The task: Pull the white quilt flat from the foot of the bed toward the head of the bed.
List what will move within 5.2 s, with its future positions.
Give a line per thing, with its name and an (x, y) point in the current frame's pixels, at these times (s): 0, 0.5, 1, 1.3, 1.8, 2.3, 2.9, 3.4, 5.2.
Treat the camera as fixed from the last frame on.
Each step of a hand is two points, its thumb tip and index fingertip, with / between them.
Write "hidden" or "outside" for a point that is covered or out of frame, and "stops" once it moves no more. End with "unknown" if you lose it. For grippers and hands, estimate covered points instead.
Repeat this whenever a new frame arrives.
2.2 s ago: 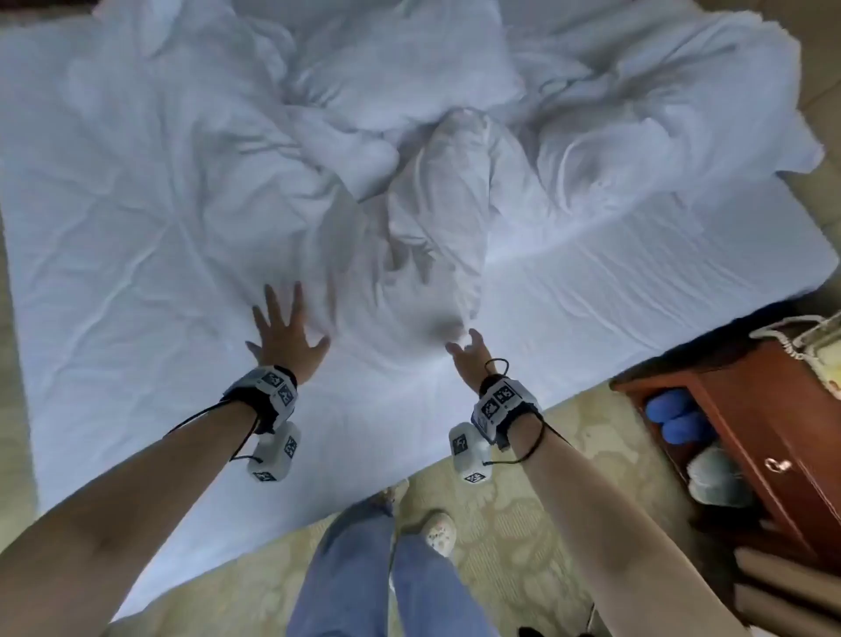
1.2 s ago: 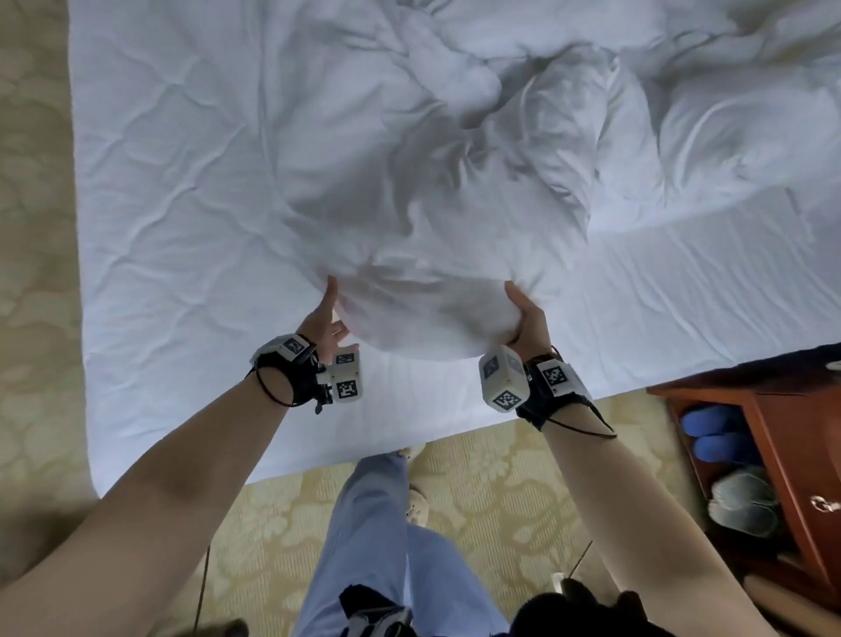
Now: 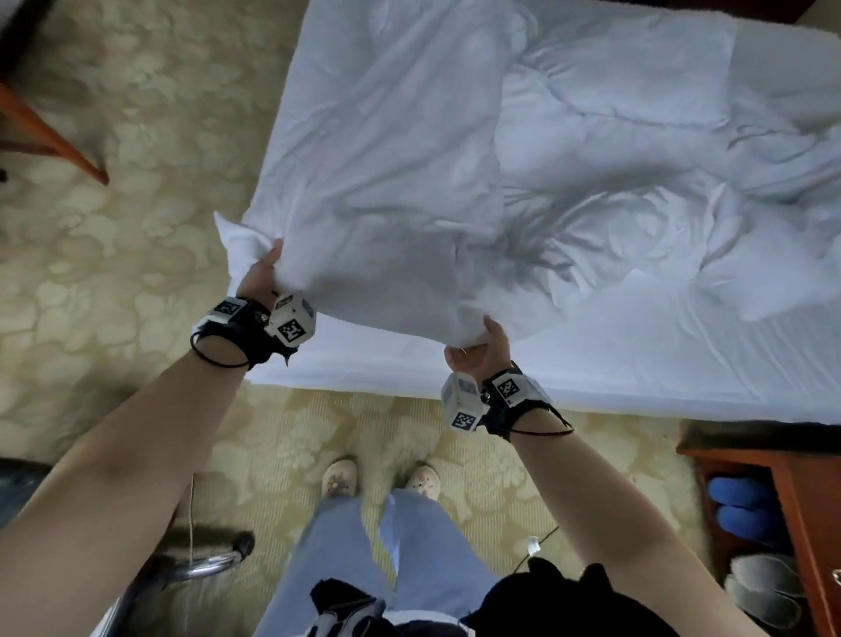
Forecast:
white quilt: (513, 197) (441, 210) (443, 236) (460, 246) (460, 246) (460, 246) (492, 260) (484, 263) (557, 274)
left hand: (284, 242)/(305, 255) (134, 321)/(156, 334) (203, 398)/(192, 399) (262, 366)/(267, 360) (350, 364)/(352, 361) (461, 367)/(461, 371) (493, 345)/(516, 370) (494, 335)/(516, 345) (672, 444)/(681, 448)
right hand: (479, 315)/(460, 323) (337, 359)/(335, 371) (376, 418)/(369, 416) (430, 407)/(431, 414) (489, 391)/(507, 398) (592, 354)/(589, 360) (597, 312)/(586, 332) (605, 297)/(573, 324) (807, 440)/(762, 426)

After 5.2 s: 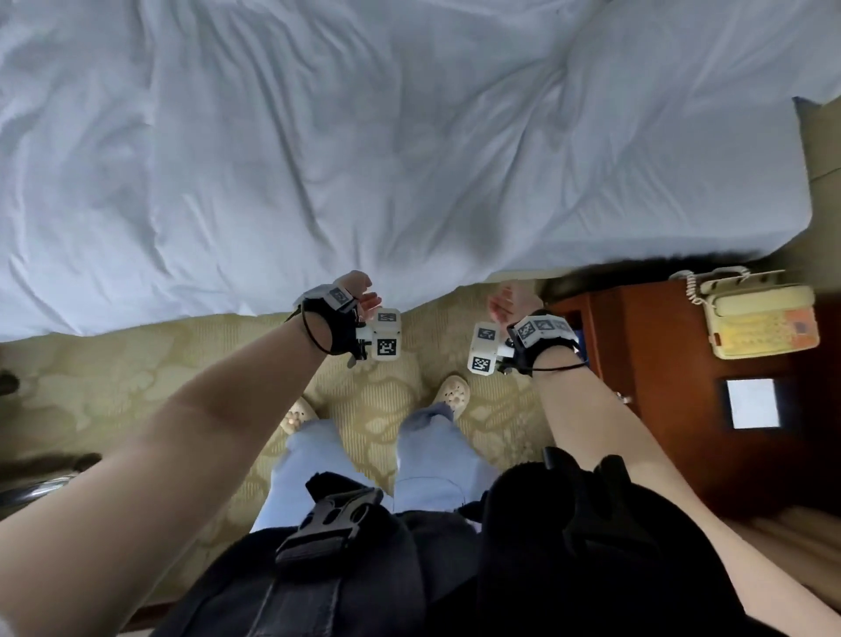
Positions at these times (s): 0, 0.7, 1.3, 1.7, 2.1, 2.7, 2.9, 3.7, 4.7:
white quilt: (381, 144) (381, 144) (381, 144) (452, 136) (460, 106) (448, 87) (457, 97) (516, 133) (516, 133)
left hand: (367, 287)/(374, 289) (535, 228)/(519, 205) (582, 197)/(558, 152) (563, 198)/(551, 161) (575, 155)/(567, 151) (579, 142)/(567, 131) (600, 180)/(586, 175) (654, 196)/(646, 184) (781, 17)/outside
right hand: (525, 262)/(476, 254) (621, 254)/(616, 261) (645, 171)/(641, 176) (633, 156)/(627, 176) (645, 130)/(634, 157) (659, 78)/(635, 116) (690, 135)/(686, 153) (752, 216)/(743, 235) (794, 120)/(793, 155)

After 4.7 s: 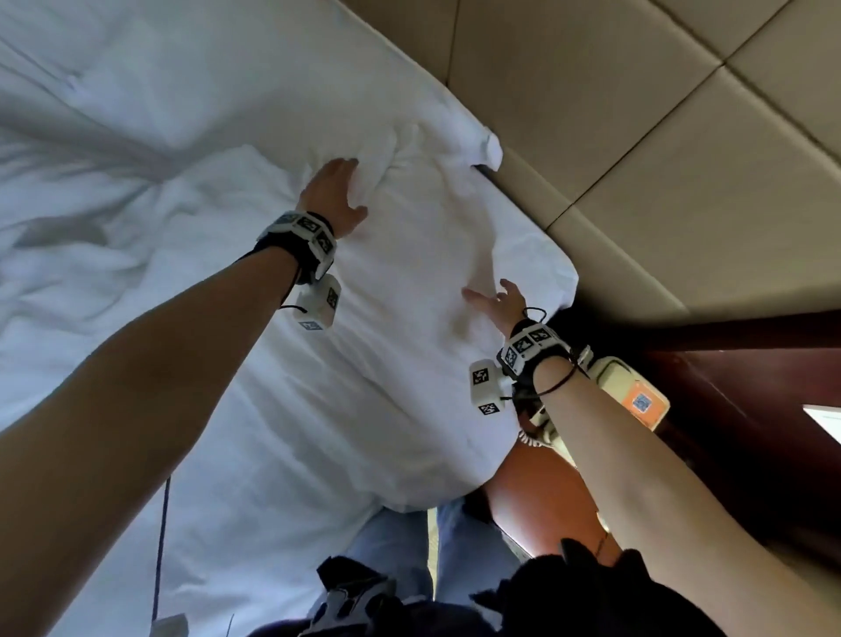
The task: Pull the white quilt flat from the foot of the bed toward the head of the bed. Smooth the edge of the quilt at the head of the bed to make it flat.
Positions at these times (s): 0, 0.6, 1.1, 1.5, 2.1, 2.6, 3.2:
white quilt: (276, 368) (269, 365) (236, 381) (218, 406) (241, 383) (333, 339) (353, 340)
left hand: (363, 207)/(348, 159) (376, 234)/(396, 148) (324, 272)/(361, 272) (254, 307)/(251, 313) (275, 216)/(284, 186) (390, 124)/(393, 100) (417, 157)/(425, 151)
right hand: (463, 289)/(499, 287) (414, 351)/(409, 352) (489, 287)/(487, 232) (415, 325)/(370, 266) (508, 296)/(521, 300) (690, 227)/(685, 236) (635, 243)/(629, 244)

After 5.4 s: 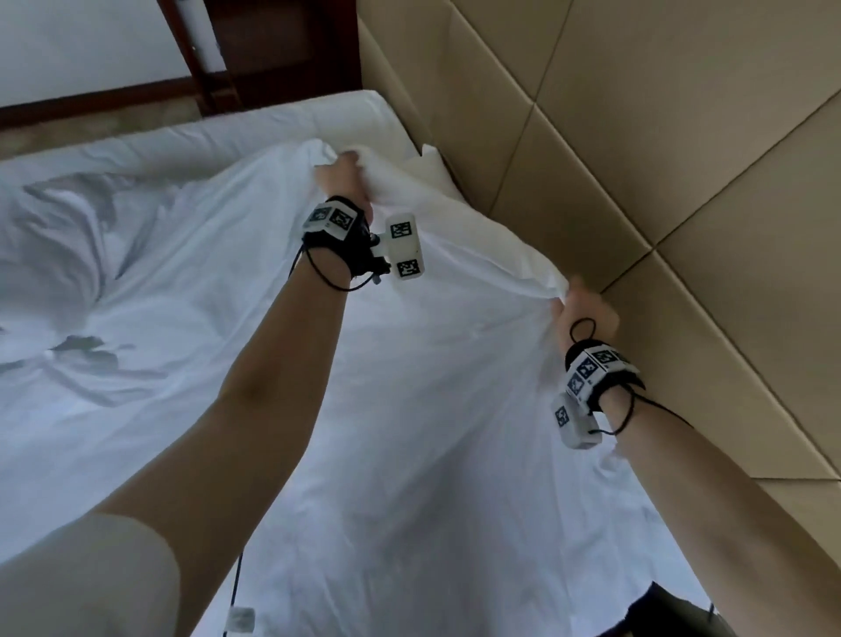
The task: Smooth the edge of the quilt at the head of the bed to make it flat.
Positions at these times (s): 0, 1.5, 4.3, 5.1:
white quilt: (355, 381) (425, 377) hidden outside
left hand: (357, 158)/(353, 160) (514, 378)/(530, 346) unknown
right hand: (556, 299)/(570, 296) (646, 474)/(652, 462) unknown

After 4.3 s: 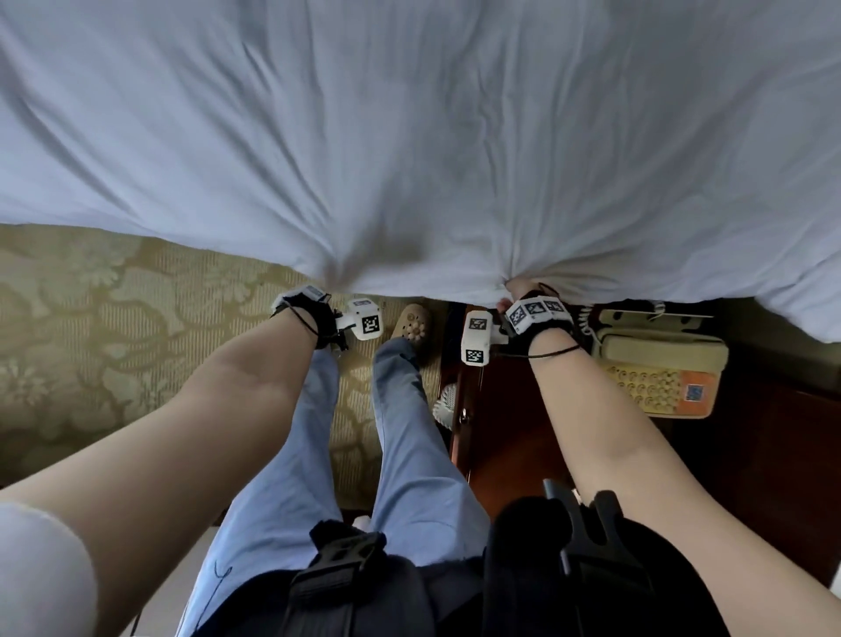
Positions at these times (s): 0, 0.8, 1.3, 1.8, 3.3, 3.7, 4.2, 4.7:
white quilt: hidden (271, 113) outside outside outside outside outside outside

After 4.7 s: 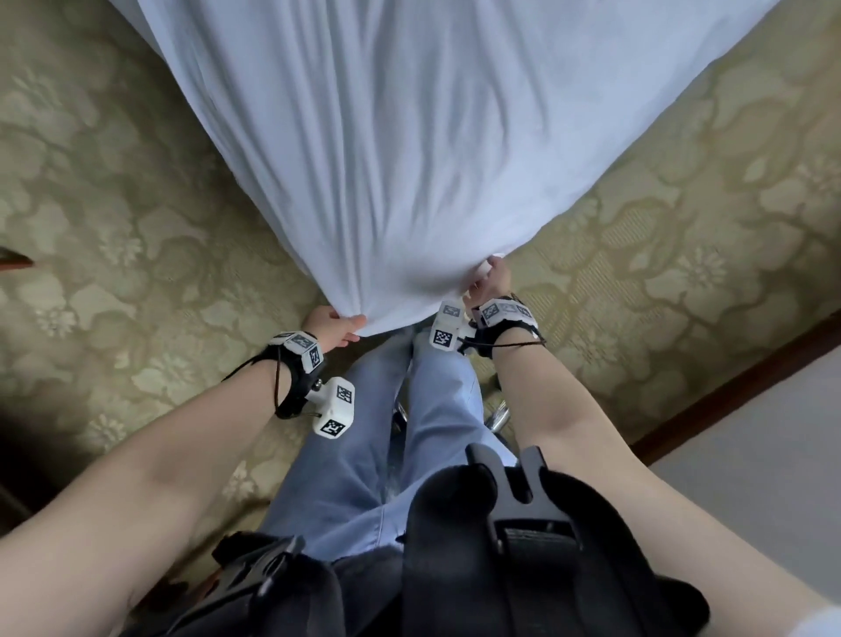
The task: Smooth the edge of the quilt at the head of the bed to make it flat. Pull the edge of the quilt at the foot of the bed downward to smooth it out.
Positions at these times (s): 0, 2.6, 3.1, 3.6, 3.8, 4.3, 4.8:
white quilt: (440, 118) (375, 50) outside outside outside outside outside
right hand: (488, 259)/(480, 268) (360, 464)/(359, 462) unknown

